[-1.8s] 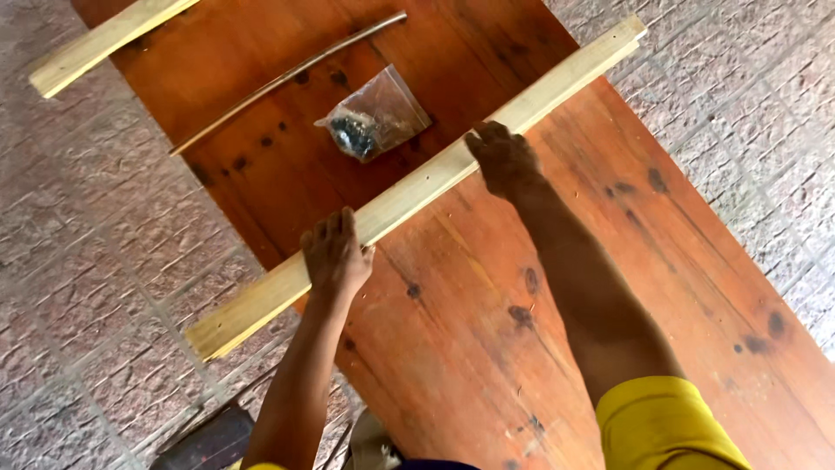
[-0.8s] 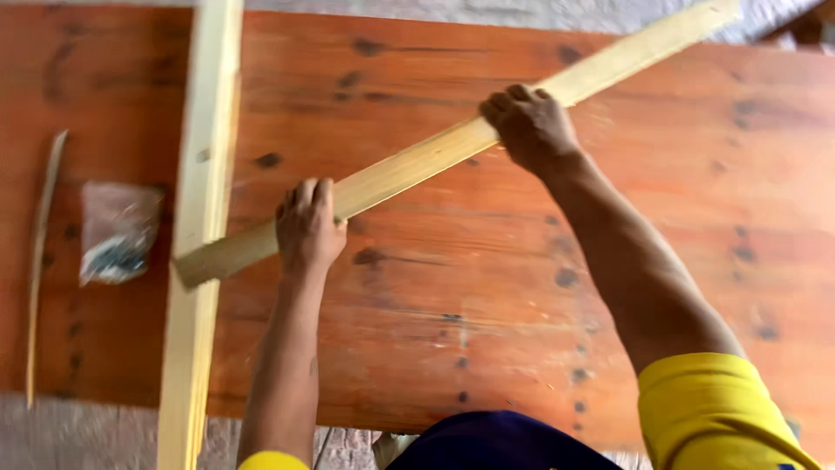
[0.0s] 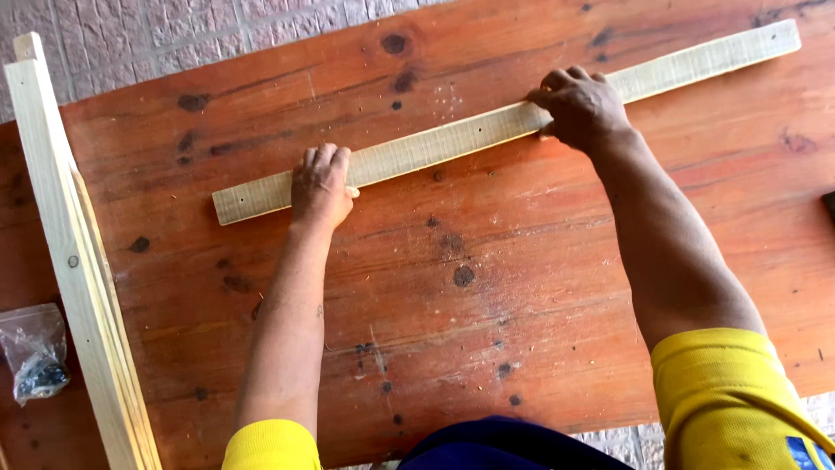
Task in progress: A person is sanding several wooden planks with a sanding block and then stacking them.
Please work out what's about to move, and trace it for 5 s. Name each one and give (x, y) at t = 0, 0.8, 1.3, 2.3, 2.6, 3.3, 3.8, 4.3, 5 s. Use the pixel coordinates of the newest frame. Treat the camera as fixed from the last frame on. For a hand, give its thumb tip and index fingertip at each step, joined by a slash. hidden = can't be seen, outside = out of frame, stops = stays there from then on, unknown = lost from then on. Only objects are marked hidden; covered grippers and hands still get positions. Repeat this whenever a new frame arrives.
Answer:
pale wooden plank with a knot: (76, 274) (76, 274) (76, 274) (103, 316) (103, 316) (250, 224) (485, 201) (510, 193) (510, 190)
left hand: (350, 191)/(345, 158) (351, 190)/(348, 154) (324, 237)/(301, 218) (157, 449)/(105, 462) (162, 449)/(113, 458) (170, 370)/(123, 354) (345, 269)/(333, 233) (372, 257)/(367, 223) (374, 260)/(361, 221)
right hand: (540, 137)/(525, 97) (552, 131)/(539, 98) (509, 132)/(489, 91) (126, 281)/(77, 296) (107, 280)/(79, 296) (289, 206)/(239, 195) (516, 214)/(511, 183) (539, 203)/(533, 178) (540, 204)/(532, 174)

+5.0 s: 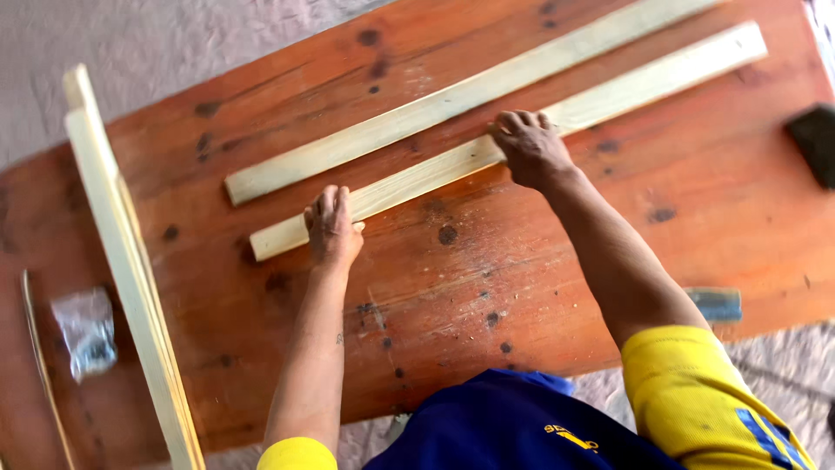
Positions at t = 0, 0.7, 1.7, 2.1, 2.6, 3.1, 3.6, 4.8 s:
pale wooden plank with wavy grain: (133, 287) (133, 287) (140, 297) (227, 209) (471, 208) (510, 210) (514, 206) (516, 164)
left hand: (361, 227)/(345, 191) (231, 385)/(199, 386) (181, 444)/(138, 451) (174, 362)/(135, 350) (333, 289)/(318, 262) (372, 283)/(364, 254) (373, 282)/(366, 253) (225, 425)/(185, 435)
right hand: (508, 164)/(497, 136) (265, 221)/(224, 211) (140, 266)/(120, 281) (229, 196)/(196, 192) (497, 217)/(487, 196) (534, 225)/(527, 203) (534, 222)/(529, 201) (226, 274)/(200, 266)

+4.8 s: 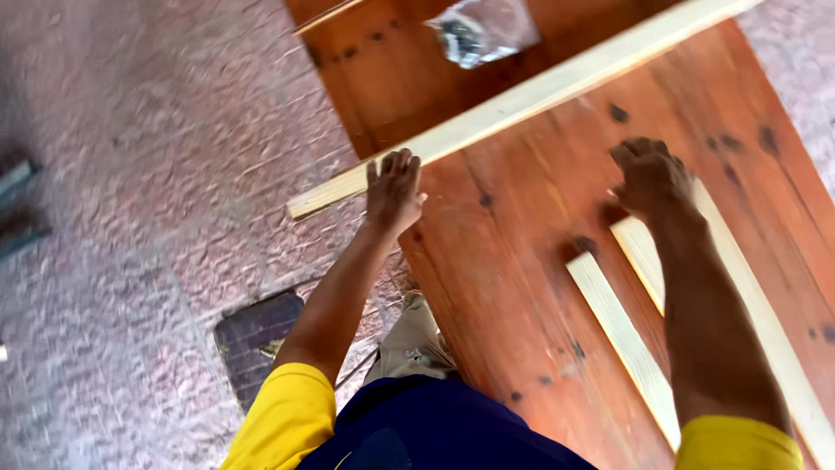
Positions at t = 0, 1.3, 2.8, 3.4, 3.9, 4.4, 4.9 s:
pale greenish wooden plank: (522, 102) (596, 156) (606, 434) (602, 435) (605, 407) stops
tan wooden plank with tapered end: hidden (556, 102) (556, 102) (556, 102) (556, 102) (556, 102) (537, 111)
left hand: (424, 196)/(416, 162) (428, 172)/(431, 143) (554, 352)/(589, 346) (557, 358)/(595, 351) (518, 308)/(532, 286) (404, 209)/(394, 178) (412, 199)/(395, 159)
right hand: (613, 191)/(616, 158) (639, 166)/(627, 130) outside outside (676, 405)/(698, 377) (568, 178)/(561, 152) (574, 115)/(551, 95)

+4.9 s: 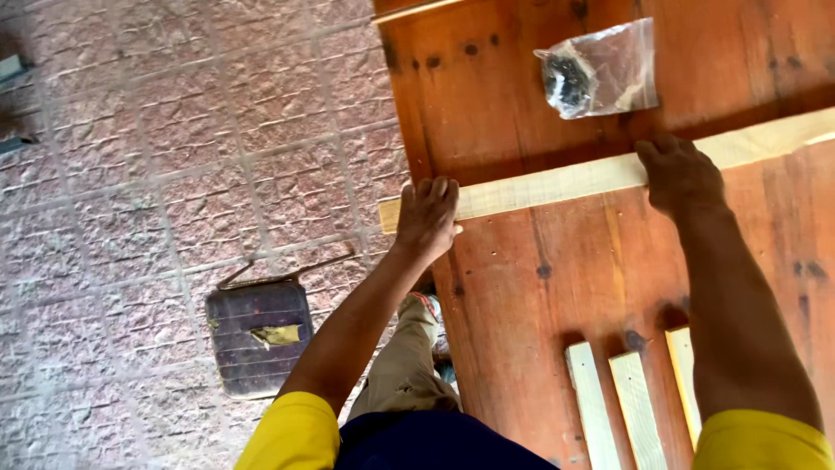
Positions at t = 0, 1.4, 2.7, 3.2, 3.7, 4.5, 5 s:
tan wooden plank with tapered end: (626, 171) outside outside outside outside outside outside
blue-grey sanding block: outside outside outside outside outside (541, 443) outside
left hand: (458, 231)/(452, 186) (534, 420)/(578, 432) (519, 427)/(563, 439) (522, 442)/(561, 445) (518, 405)/(562, 417) (521, 392)/(551, 408) (509, 388)/(549, 400)
right hand: (662, 183)/(643, 151) outside outside outside outside (536, 451)/(541, 436) outside

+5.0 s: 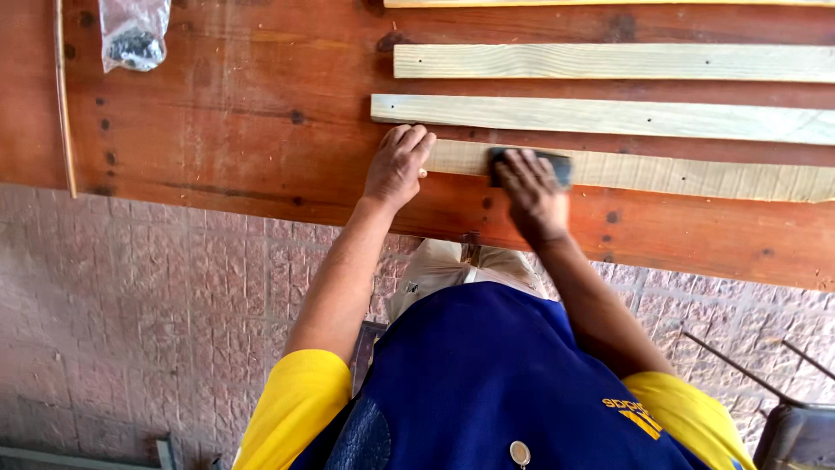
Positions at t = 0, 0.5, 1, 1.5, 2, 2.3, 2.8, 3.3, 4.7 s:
pale greenish wooden plank: (650, 119) (650, 119) (650, 119) (650, 119) (650, 119) (650, 119) (650, 119) (650, 119) (675, 118)
tan wooden plank with tapered end: (681, 178) (654, 175) (675, 178) (670, 175) (681, 178) (674, 175) (675, 175) (676, 174) (685, 162)
blue-grey sanding block: (530, 168) (687, 192) (468, 173) (457, 167) (632, 182) (722, 189) (451, 161) (466, 163) (452, 105)
left hand: (423, 173)/(433, 139) (415, 165)/(429, 137) (419, 171)/(431, 125) (416, 170)/(432, 133) (414, 175)/(430, 142) (408, 170)/(428, 140) (412, 172)/(427, 129) (407, 172)/(427, 133) (412, 131)/(418, 90)
right hand: (513, 176)/(497, 165) (675, 187)/(654, 180) (458, 183)/(437, 174) (440, 177)/(431, 167) (614, 184)/(596, 174) (710, 189)/(695, 173) (434, 175)/(420, 166) (447, 175)/(436, 164) (446, 125)/(422, 114)

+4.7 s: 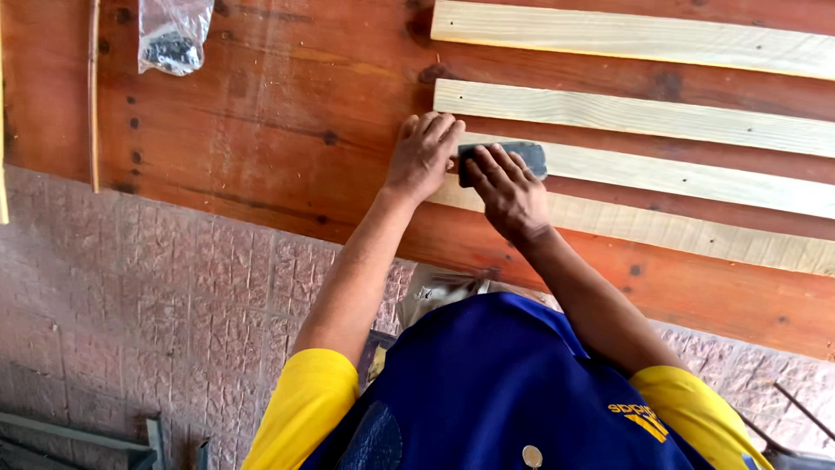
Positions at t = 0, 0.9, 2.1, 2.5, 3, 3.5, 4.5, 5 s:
pale greenish wooden plank: (711, 181) (698, 179) (687, 173) (689, 176) (682, 176) (705, 172) stops
blue-grey sanding block: (502, 163) (602, 170) (484, 148) (573, 164) (718, 191) (648, 132) (540, 101) (683, 118)
left hand: (447, 164)/(459, 128) (438, 163)/(450, 133) (436, 153)/(450, 131) (434, 161)/(449, 131) (427, 154)/(449, 130) (450, 131)/(452, 112) (449, 109)/(464, 80) (445, 110)/(463, 81)
right hand: (489, 174)/(466, 161) (584, 175)/(567, 165) (459, 158)/(448, 147) (556, 169)/(539, 159) (704, 207)/(686, 178) (639, 132)/(604, 135) (528, 114)/(505, 97) (672, 122)/(649, 106)

